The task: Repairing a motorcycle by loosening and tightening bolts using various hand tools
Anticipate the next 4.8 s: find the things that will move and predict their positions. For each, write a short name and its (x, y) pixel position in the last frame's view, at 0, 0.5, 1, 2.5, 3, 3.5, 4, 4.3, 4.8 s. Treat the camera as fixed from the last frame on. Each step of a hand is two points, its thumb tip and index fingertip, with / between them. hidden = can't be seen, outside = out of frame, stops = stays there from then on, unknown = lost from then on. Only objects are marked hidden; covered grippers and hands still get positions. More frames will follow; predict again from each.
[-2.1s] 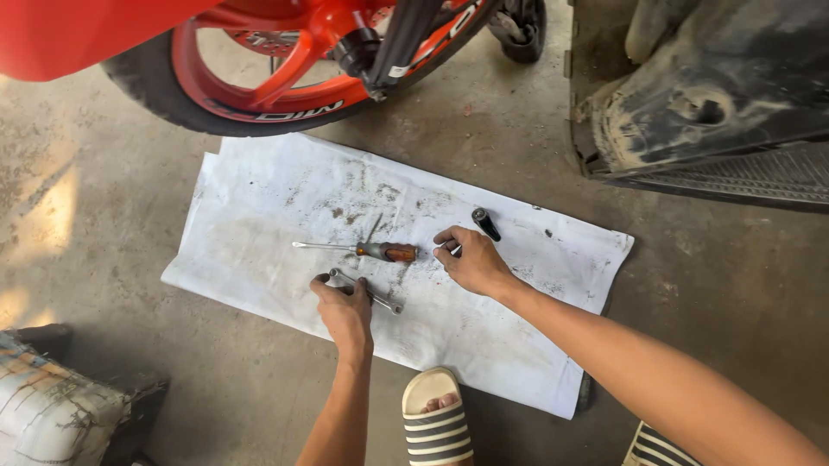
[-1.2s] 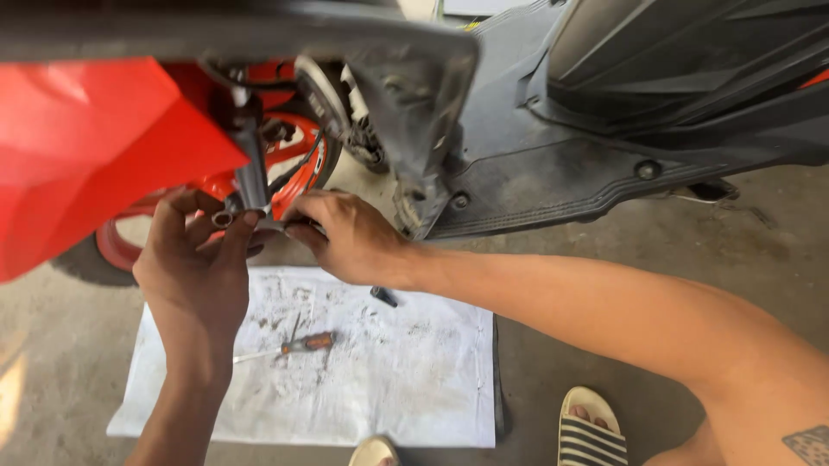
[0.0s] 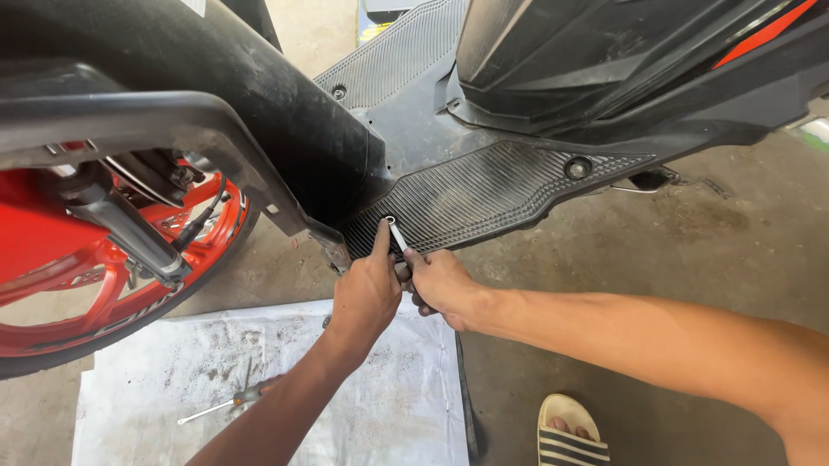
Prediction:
silver ring wrench: (404, 247) (402, 236) (390, 244) hidden hidden hidden (387, 267) (385, 258) (382, 254)
left hand: (389, 261)/(383, 225) (395, 263)/(388, 216) (408, 234)/(386, 211) (379, 294)/(381, 246) (378, 302)/(383, 251) (388, 267)/(396, 246) (385, 243)/(376, 244) stops
right hand: (411, 248)/(403, 278) (412, 236)/(400, 267) (399, 241)/(379, 284) (364, 293)/(371, 312) (369, 278)/(374, 297) (366, 276)/(362, 297) (396, 266)/(360, 308) (393, 255)/(374, 295) (391, 244)/(376, 282)

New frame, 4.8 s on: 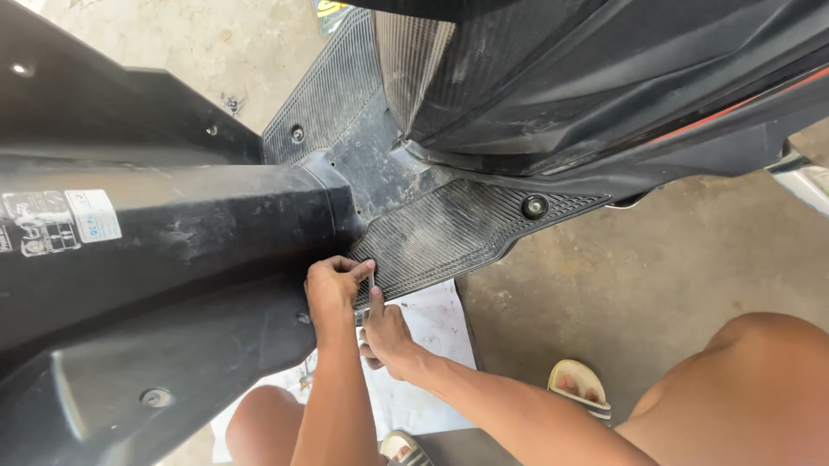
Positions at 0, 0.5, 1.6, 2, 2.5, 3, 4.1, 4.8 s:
silver ring wrench: (372, 290) (372, 314) (362, 298) (387, 307) (365, 251) (361, 254) (379, 333) (388, 293)
metal hex bolt: (359, 278) (359, 278) (359, 278) (352, 294) (356, 289) stops
left hand: (371, 270)/(362, 276) (346, 284)/(340, 269) (371, 298)/(357, 273) (368, 334)/(361, 286) (367, 346)/(359, 288) (357, 327)/(350, 286) (375, 330)/(382, 291) (372, 354)/(359, 294)
right hand: (377, 283)/(369, 328) (382, 311)/(377, 353) (367, 318)/(359, 350) (393, 317)/(407, 320) (362, 244)/(363, 220) (349, 239)/(352, 235) (366, 349)/(370, 349) (400, 289)/(421, 275)

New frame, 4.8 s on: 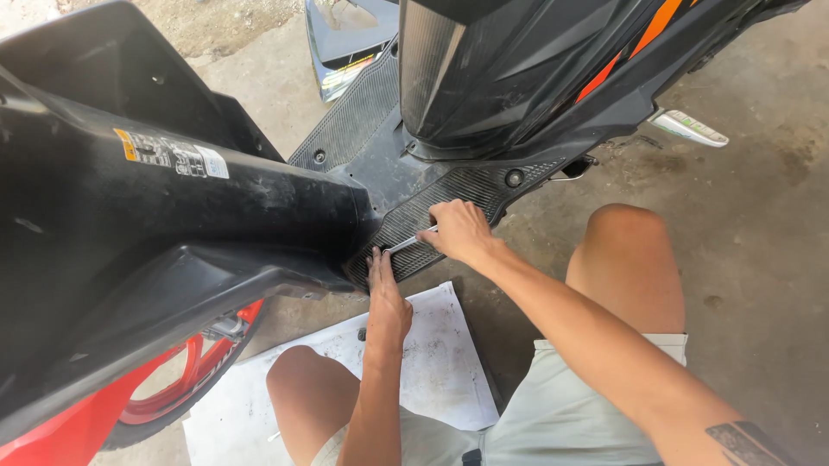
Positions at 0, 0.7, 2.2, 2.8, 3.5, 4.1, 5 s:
silver ring wrench: (413, 241) (411, 224) (417, 275) (400, 289) (416, 277) (425, 258) (422, 269)
left hand: (398, 304)/(388, 253) (382, 294)/(382, 255) (393, 287)/(383, 256) (402, 294)/(386, 251) (402, 294)/(389, 252) (393, 273)/(381, 249) (399, 286)/(383, 253)
right hand: (422, 235)/(436, 228) (430, 222)/(432, 227) (426, 300)/(424, 291) (396, 317)/(399, 323) (431, 290)/(431, 290) (443, 261)/(442, 256) (442, 279)/(436, 283)

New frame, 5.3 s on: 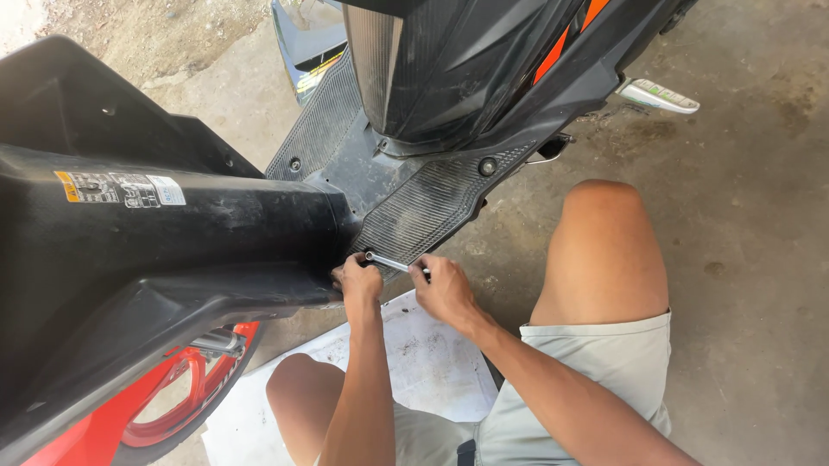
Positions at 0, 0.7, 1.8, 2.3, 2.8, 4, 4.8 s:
silver ring wrench: (398, 265) (390, 279) (388, 247) (395, 306) hidden (377, 267) (404, 251)
left hand: (370, 271)/(367, 256) (373, 287)/(366, 260) (381, 280)/(367, 253) (383, 287)/(372, 259) (397, 293)/(370, 256) (389, 295)/(371, 260) (390, 289)/(365, 254)
right hand: (412, 269)/(412, 274) (408, 294)/(400, 298) (414, 250)/(417, 267) (388, 321)/(390, 323) (387, 326)/(386, 329) (392, 325)/(395, 335) (427, 241)/(429, 258)

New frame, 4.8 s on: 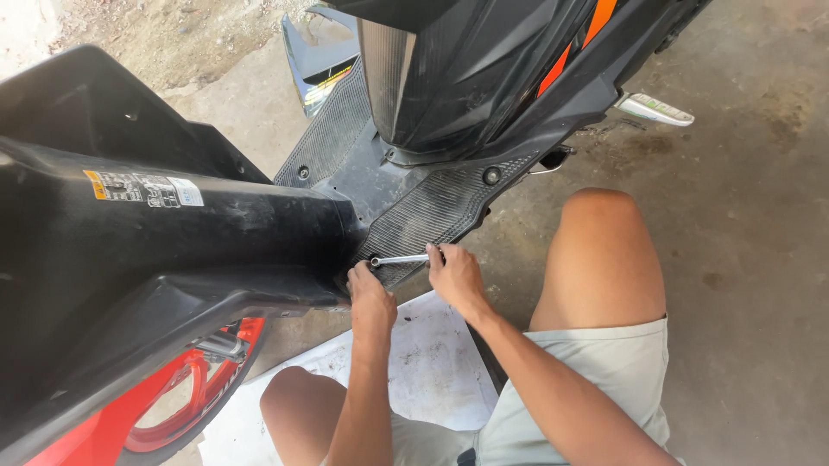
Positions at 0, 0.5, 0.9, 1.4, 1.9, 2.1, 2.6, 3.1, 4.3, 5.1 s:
silver ring wrench: (407, 259) (379, 274) (382, 277) (394, 270) (406, 264) (404, 263) (384, 284) hidden (398, 288) hidden
left hand: (392, 297)/(367, 263) (376, 308)/(380, 306) (392, 313)/(374, 263) (388, 306)/(371, 264) (385, 301)/(371, 263) (384, 299)/(361, 266) (374, 289)/(377, 272) (390, 293)/(370, 254) (382, 292)/(369, 261) (371, 297)/(380, 281)
right hand: (429, 249)/(431, 266) (396, 333)/(396, 340) (385, 352)/(392, 356) (384, 334)/(383, 345) (433, 256)/(429, 263) (434, 256)/(425, 261) (399, 313)/(397, 308) (385, 332)/(383, 336) (410, 306)/(412, 316) (388, 334)/(384, 340)

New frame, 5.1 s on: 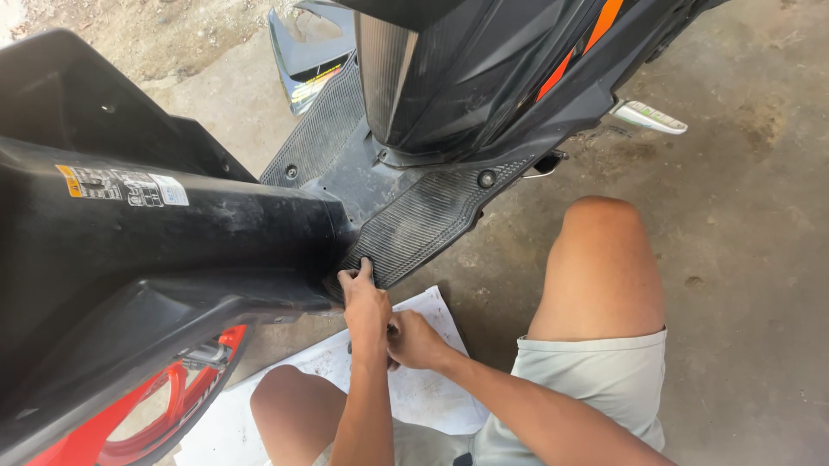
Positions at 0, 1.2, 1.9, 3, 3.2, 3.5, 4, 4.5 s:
silver ring wrench: hidden (398, 265) (384, 292) (389, 305) (399, 262) (398, 264) (394, 280) (390, 295)
left hand: (364, 298)/(373, 282) (383, 301)/(365, 265) (377, 294)/(361, 260) (385, 300)/(364, 264) (386, 299)/(362, 264) (379, 287)/(360, 264) (381, 294)/(366, 264) (386, 301)/(365, 262)
right hand: (381, 338)/(378, 344) (424, 258)/(424, 267) (398, 307)/(396, 308) (387, 321)/(382, 324) (423, 256)/(424, 262) (420, 258)/(420, 264) (386, 331)/(386, 334) (400, 313)/(398, 328)

